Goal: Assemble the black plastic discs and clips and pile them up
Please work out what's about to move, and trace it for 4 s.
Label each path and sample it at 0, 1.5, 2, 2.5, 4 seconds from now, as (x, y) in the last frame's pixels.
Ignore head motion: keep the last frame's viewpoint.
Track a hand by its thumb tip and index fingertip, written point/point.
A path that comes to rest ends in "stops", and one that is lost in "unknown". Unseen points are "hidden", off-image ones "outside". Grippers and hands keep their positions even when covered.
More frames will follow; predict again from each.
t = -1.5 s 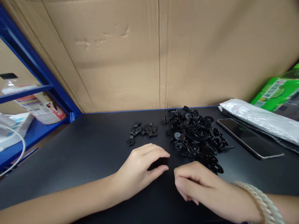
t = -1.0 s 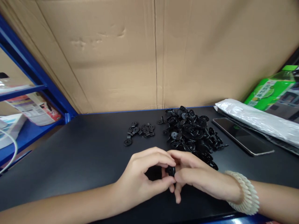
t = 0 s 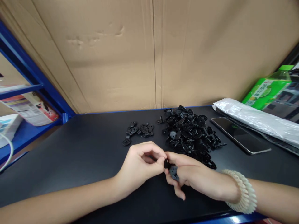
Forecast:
black plastic disc clip: (127, 141) (127, 143) (160, 171) (165, 168) hidden
left hand: (164, 162)/(167, 163) (131, 146)/(131, 142) (166, 164)/(160, 165) (169, 178)/(171, 165) (156, 159)/(163, 156)
right hand: (181, 183)/(161, 169) (178, 198)/(158, 196) (162, 169)/(164, 176) (165, 173)/(164, 174) (197, 144)/(186, 121)

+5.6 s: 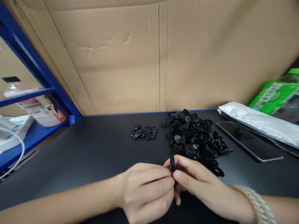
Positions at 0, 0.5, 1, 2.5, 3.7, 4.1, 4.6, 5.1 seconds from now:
black plastic disc clip: (172, 164) (172, 172) (176, 178) (177, 164) hidden hidden hidden hidden
black plastic disc clip: hidden hidden hidden hidden hidden (163, 157) (163, 155) (167, 164)
left hand: (175, 192)/(172, 197) (175, 185)/(181, 167) (180, 184)/(187, 178) (163, 156)/(165, 161) (160, 160)/(156, 143) (160, 163)/(165, 145) (158, 160)/(163, 151) (167, 170)/(174, 163)
right hand: (171, 171)/(167, 176) (170, 170)/(171, 184) (179, 186)/(171, 182) (183, 179)/(165, 153) (194, 193)/(177, 205) (187, 203)/(173, 222) (181, 188)/(173, 164) (177, 190)/(164, 163)

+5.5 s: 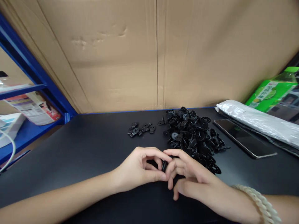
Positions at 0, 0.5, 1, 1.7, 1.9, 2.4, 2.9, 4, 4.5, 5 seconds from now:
black plastic disc clip: (165, 166) (171, 171) (175, 172) (180, 179) (177, 173) hidden hidden hidden hidden hidden
black plastic disc clip: hidden hidden hidden hidden hidden hidden hidden (166, 156) (168, 169) (170, 171)
left hand: (168, 179)/(173, 162) (177, 183)/(178, 170) (175, 176)/(174, 170) (165, 177)/(173, 190) (166, 173)/(174, 183) (157, 165)/(167, 166) (160, 168)/(168, 166) (164, 164)/(172, 151) (166, 174)/(179, 163) (168, 174)/(178, 166)
right hand: (178, 190)/(165, 156) (173, 183)/(165, 173) (183, 186)/(167, 170) (197, 200)/(183, 170) (182, 180)/(183, 166) (193, 136)/(189, 136) (198, 137)/(189, 138) (168, 173)/(162, 162) (169, 178)/(156, 163) (172, 177)/(156, 167)

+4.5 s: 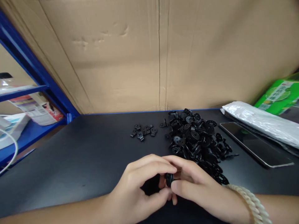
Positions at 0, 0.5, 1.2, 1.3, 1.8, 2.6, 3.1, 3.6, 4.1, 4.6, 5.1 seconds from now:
black plastic disc clip: (169, 179) (171, 181) (171, 181) (173, 180) (175, 166) hidden hidden hidden hidden hidden hidden
black plastic disc clip: hidden hidden hidden hidden hidden hidden (148, 160) (157, 163) (170, 178) (173, 179) (172, 181)
left hand: (167, 185)/(182, 174) (169, 184)/(181, 176) (167, 185)/(180, 177) (164, 178)/(176, 174) (159, 163)/(162, 156) (151, 155)/(155, 145) (153, 159)/(151, 158) (159, 164)/(168, 158) (171, 185)/(179, 175) (173, 186)/(184, 181) (171, 187)/(182, 182)
right hand: (170, 189)/(156, 172) (174, 188)/(156, 176) (168, 187)/(158, 175) (168, 185)/(157, 175) (185, 186)/(167, 158) (187, 219)/(168, 221) (178, 217)/outside (171, 196)/(169, 201) (169, 181)/(161, 184) (173, 189)/(162, 178) (176, 190)/(166, 180)

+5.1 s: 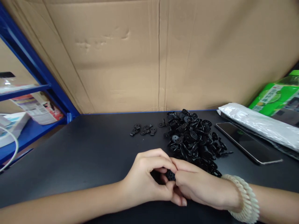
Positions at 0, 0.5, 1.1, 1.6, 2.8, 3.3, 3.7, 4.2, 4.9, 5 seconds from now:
black plastic disc clip: (170, 175) (172, 174) (173, 107) (172, 115) hidden hidden hidden hidden hidden hidden
black plastic disc clip: hidden hidden hidden hidden (158, 152) (164, 168) (166, 174) (166, 171) (168, 179) (168, 180)
left hand: (169, 181)/(179, 176) (166, 166)/(174, 164) (156, 167)/(170, 158) (158, 169)/(171, 169) (159, 156)/(165, 149) (165, 175)/(171, 163) (168, 183)/(176, 172) (169, 180)/(175, 170) (172, 186)/(176, 184) (171, 187)/(176, 183)
right hand: (173, 183)/(164, 175) (168, 181)/(166, 176) (175, 106)/(173, 108) (169, 112)/(171, 113) (166, 189)/(162, 187) (163, 173)/(156, 165) (169, 184)/(157, 172) (167, 181)/(157, 171) (171, 185)/(161, 173) (172, 186)/(162, 174)

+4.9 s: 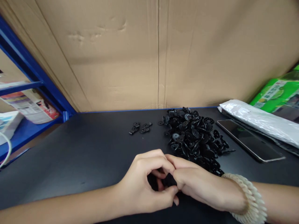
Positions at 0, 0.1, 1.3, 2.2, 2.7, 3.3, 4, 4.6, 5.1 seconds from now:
black plastic disc clip: (133, 131) (133, 131) (133, 131) (154, 147) (165, 172) (168, 176) (168, 172) (174, 108) hidden
left hand: (173, 187)/(178, 185) (173, 188)/(178, 184) (153, 154)/(158, 160) (151, 151)/(156, 143) (165, 178)/(174, 172) (167, 183)/(180, 182) (162, 158)/(162, 166) (131, 121)/(132, 117) (138, 129)/(142, 123)
right hand: (173, 187)/(162, 174) (174, 188)/(163, 175) (181, 122)/(172, 121) (165, 180)/(155, 163) (169, 184)/(161, 176) (175, 186)/(159, 173) (171, 190)/(153, 168) (181, 111)/(166, 107) (188, 160)/(163, 163)

